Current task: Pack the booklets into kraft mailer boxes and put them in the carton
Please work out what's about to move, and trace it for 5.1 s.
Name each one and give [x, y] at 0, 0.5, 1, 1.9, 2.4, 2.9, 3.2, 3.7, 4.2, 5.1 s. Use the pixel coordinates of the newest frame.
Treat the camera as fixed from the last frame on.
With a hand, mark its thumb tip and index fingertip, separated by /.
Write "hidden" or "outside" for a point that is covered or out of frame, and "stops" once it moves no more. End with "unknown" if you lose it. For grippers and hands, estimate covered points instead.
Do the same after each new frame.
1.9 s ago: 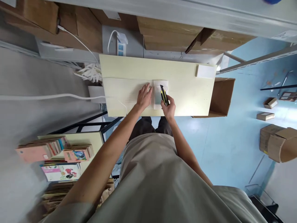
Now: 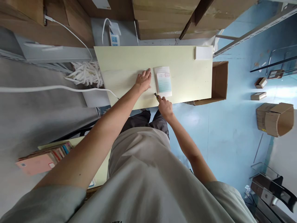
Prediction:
yellow and black utility knife: [158, 98] [157, 101] [159, 103] outside outside stops
teal and white booklet in foam wrap: [163, 82] [163, 82] [163, 82] [163, 82] [163, 82] [165, 80] [166, 79] [187, 64] [179, 62] [181, 71]
left hand: [157, 90]/[153, 72] [157, 88]/[153, 72] [158, 86]/[153, 72] outside [159, 86]/[155, 77] [166, 94]/[161, 85] [166, 91]/[160, 84] [156, 57]/[172, 71] [179, 72]/[172, 74] [176, 67]/[170, 69]
right hand: [162, 102]/[159, 96] [158, 106]/[157, 104] [163, 107]/[160, 101] outside [169, 63]/[170, 59] unknown

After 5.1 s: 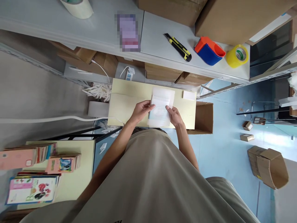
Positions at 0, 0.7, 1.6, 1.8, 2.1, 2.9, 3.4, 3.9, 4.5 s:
teal and white booklet in foam wrap: [161, 107] [151, 108] [141, 107] [135, 104] [129, 98] [125, 93] stops
left hand: [156, 105]/[156, 104] [155, 109]/[153, 105] [139, 107]/[139, 112] [128, 104]/[131, 111] [124, 99]/[125, 104] [111, 106]/[114, 104] [91, 172]/[97, 160] outside outside
right hand: [166, 106]/[163, 108] [157, 107]/[152, 107] [139, 112]/[144, 99] [131, 108]/[140, 96] [124, 101]/[135, 91] [121, 105]/[126, 106] [115, 146]/[123, 144] outside outside

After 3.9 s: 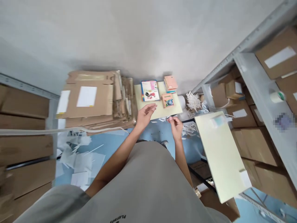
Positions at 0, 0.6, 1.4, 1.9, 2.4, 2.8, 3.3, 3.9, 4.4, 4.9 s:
kraft mailer box with white labels: [86, 95] [94, 97] [128, 75] [204, 130] [225, 149] [238, 154] [233, 151] [235, 153] [233, 153] [235, 156]
left hand: [156, 108]/[156, 105] [92, 120]/[94, 106] [97, 86]/[103, 84] [199, 121]/[194, 117] [228, 135]/[222, 130] [235, 139]/[235, 136] [230, 140]/[233, 140] [240, 141]/[230, 139] [236, 147]/[228, 141] [231, 144]/[228, 140]
right hand: [170, 117]/[168, 120] [104, 112]/[113, 113] [149, 100]/[153, 99] [226, 147]/[225, 145] [242, 172]/[238, 171] [247, 170]/[243, 172] [239, 165]/[235, 166] [255, 170]/[243, 165] [251, 169]/[240, 167] [250, 173]/[241, 170]

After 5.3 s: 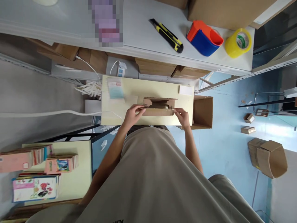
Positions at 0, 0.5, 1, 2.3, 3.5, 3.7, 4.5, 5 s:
kraft mailer box with white labels: [159, 107] [158, 106] [159, 105] [161, 109] [161, 109] [161, 109] [161, 109] [145, 106]
blue and orange tape dispenser: [205, 38] [205, 38] [205, 38] [205, 38] [164, 86] [153, 89] [152, 101] [151, 107]
left hand: [144, 110]/[144, 107] [145, 107]/[144, 103] [146, 105]/[145, 103] [165, 79]/[163, 79] [159, 101]/[156, 99] [146, 105]/[148, 103] [123, 96]/[129, 99] [134, 101]/[137, 105]
right hand: [173, 110]/[172, 111] [172, 108]/[172, 104] [173, 106]/[171, 105] [199, 78]/[197, 73] [160, 100]/[164, 94] [149, 102]/[153, 95] unknown

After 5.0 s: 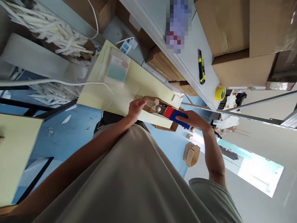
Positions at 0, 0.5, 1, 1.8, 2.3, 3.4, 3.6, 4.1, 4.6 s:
kraft mailer box with white labels: [153, 106] [152, 105] [152, 105] [155, 108] [158, 110] [157, 111] [157, 111] [158, 110] [161, 111]
blue and orange tape dispenser: [176, 116] [170, 112] [170, 113] [168, 114] hidden [185, 127] [184, 126] [173, 121] [171, 120]
left hand: [151, 100]/[148, 103] [146, 103]/[146, 104] [149, 104]/[145, 101] [157, 115]/[159, 106] [153, 113]/[155, 107] [148, 103]/[146, 103] [148, 103]/[147, 102] [150, 102]/[147, 101] [153, 103]/[151, 98]
right hand: [172, 117]/[178, 121] [166, 112]/[176, 117] [165, 113]/[176, 118] [162, 115]/[173, 119] unknown

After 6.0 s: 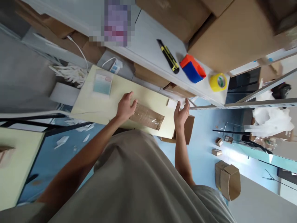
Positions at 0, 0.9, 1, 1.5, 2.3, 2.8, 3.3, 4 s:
kraft mailer box with white labels: [148, 116] [150, 116] [150, 110] [145, 107] [150, 98] [147, 106] [143, 108] [143, 108]
left hand: [138, 101]/[137, 94] [136, 110]/[137, 109] [134, 110]/[135, 107] [126, 114]/[129, 113] [129, 96]/[129, 96] [130, 108]/[127, 105] [123, 103]/[121, 100] [97, 88]/[94, 84]
right hand: [180, 103]/[185, 98] [163, 121]/[162, 119] [164, 120]/[163, 118] [156, 121]/[154, 120] [166, 109]/[162, 108] [160, 111]/[157, 117] [161, 109]/[161, 110] [103, 88]/[107, 88]

